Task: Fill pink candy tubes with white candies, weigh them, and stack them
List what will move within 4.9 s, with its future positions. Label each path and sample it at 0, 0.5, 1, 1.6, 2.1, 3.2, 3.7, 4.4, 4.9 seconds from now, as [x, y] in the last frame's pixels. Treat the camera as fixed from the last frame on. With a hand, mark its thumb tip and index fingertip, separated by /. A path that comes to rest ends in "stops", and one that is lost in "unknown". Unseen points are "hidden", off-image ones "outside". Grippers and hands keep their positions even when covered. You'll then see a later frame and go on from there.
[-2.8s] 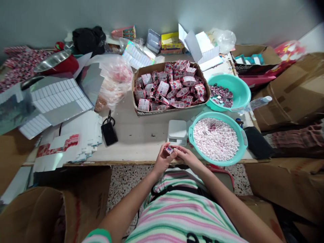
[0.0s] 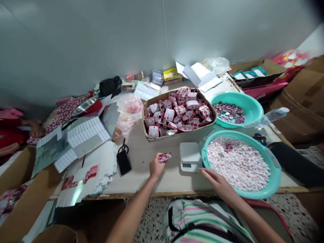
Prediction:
pink candy tube: [165, 157] [152, 148] [154, 144] stops
pink candy tube: [153, 132] [153, 132] [152, 130] [152, 137] [210, 165] [236, 173] [250, 173] [249, 171] [252, 170]
handful of white candies: hidden hidden hidden hidden hidden [255, 164] [266, 164] [266, 163] [273, 165]
left hand: [167, 161]/[163, 156] [152, 151]/[149, 145] [156, 130]/[150, 128] [153, 136]/[150, 131] [198, 159]/[199, 148] [246, 179]/[231, 166] [252, 179]/[250, 167] [255, 178]/[250, 164] [258, 177]/[251, 164]

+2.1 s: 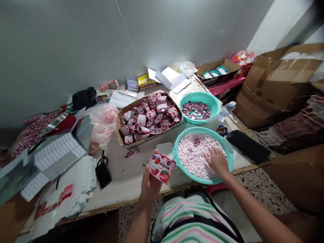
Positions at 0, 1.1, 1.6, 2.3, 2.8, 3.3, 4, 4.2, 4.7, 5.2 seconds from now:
pink candy tube: [161, 167] [192, 168] [204, 165] [205, 163] [206, 162] [206, 163] [204, 163] [205, 164] [206, 162] [202, 163]
handful of white candies: hidden [210, 156] [216, 155] [213, 155] [216, 155] [217, 157] [213, 158] hidden hidden hidden
left hand: [147, 164]/[156, 153] [198, 172]/[189, 162] [206, 170]/[204, 160] [209, 169]/[205, 157] [211, 168]/[206, 157] [212, 168]/[207, 156] [211, 167]/[205, 157] [211, 167]/[206, 156] [210, 168]/[205, 159] [206, 168]/[202, 159]
right hand: [205, 154]/[207, 150] [207, 146]/[209, 153] [215, 146]/[215, 149] [212, 144]/[210, 151] [214, 144]/[212, 152] [215, 145]/[212, 153] [213, 145]/[209, 153] [213, 146]/[210, 154] [228, 136]/[219, 143] [203, 165]/[205, 162]

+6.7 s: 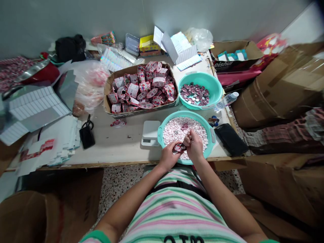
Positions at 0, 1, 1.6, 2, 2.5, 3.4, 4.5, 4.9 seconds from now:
pink candy tube: [179, 148] [175, 145] [178, 148] [179, 149] [177, 146] [142, 135] [149, 126] [149, 126]
small round pink cap: hidden hidden hidden hidden hidden [179, 133] [189, 141] [188, 142]
handful of white candies: [188, 140] [197, 139] [184, 142] [186, 143] hidden hidden hidden hidden
left hand: [182, 153]/[183, 143] [177, 150]/[175, 142] [182, 152]/[181, 142] [183, 154]/[183, 144] [179, 153]/[176, 144] [145, 138]/[140, 134] [133, 146]/[133, 144] [137, 154]/[138, 154]
right hand: [191, 128]/[190, 137] [197, 131]/[198, 132] [191, 131]/[186, 136] [190, 131]/[187, 137] [204, 129]/[200, 133] [178, 133]/[177, 134] [190, 141]/[188, 141] [188, 141]/[188, 141]

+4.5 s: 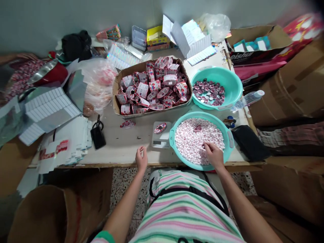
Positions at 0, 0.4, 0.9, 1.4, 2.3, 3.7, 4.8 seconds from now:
pink candy tube: [160, 128] [160, 128] [160, 128] [158, 128] [181, 135] [160, 129] [160, 129]
small round pink cap: [204, 145] [203, 146] [203, 148] [209, 150] stops
left hand: [145, 149]/[143, 146] [148, 157]/[149, 156] [151, 153]/[151, 151] [159, 131]/[158, 126] [178, 137]/[183, 129] [159, 135]/[150, 126] [153, 153]/[149, 149]
right hand: [205, 145]/[203, 144] [203, 145]/[203, 144] [203, 148]/[202, 147] [209, 150]/[209, 149] [213, 151]/[211, 149] [213, 148]/[212, 147] [212, 150]/[210, 148]

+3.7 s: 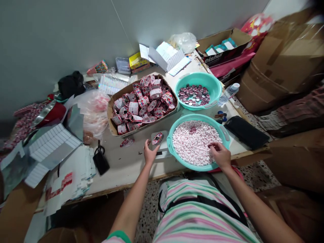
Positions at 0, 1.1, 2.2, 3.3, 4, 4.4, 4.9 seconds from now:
small round pink cap: [210, 146] [209, 148] [207, 148] [175, 138] [158, 135] [158, 135] [172, 133]
left hand: [158, 146]/[148, 139] [157, 164]/[152, 162] [178, 149]/[179, 151] [140, 149]/[142, 147] [138, 162]/[141, 161] [143, 162]/[145, 161] [174, 151]/[173, 149]
right hand: [211, 146]/[210, 144] [210, 148]/[209, 147] [209, 149]/[207, 146] [175, 137]/[175, 137] [156, 135]/[158, 135] [156, 133]/[159, 133] [171, 132]/[172, 132]

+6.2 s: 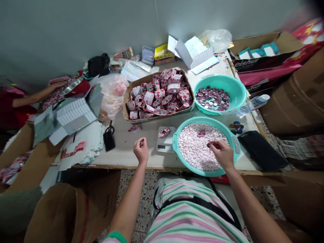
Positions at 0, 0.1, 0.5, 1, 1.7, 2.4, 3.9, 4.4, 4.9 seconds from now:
small round pink cap: [209, 144] [207, 145] [197, 143] [191, 141] [190, 140] [172, 132] [169, 131] [173, 130] [170, 131]
left hand: [144, 140]/[144, 139] [146, 141]/[146, 140] [147, 140]/[148, 139] [156, 133]/[157, 133] [157, 132]/[157, 130] [146, 143]/[148, 144] [157, 148]/[157, 142] [145, 150]/[143, 144] [147, 156]/[146, 152]
right hand: [209, 144]/[210, 143] [207, 143]/[207, 143] [197, 142]/[198, 142] [192, 140]/[192, 140] [190, 139]/[191, 139] [172, 131]/[173, 132] [170, 130]/[170, 131] [173, 129]/[173, 130] [170, 130]/[171, 131]

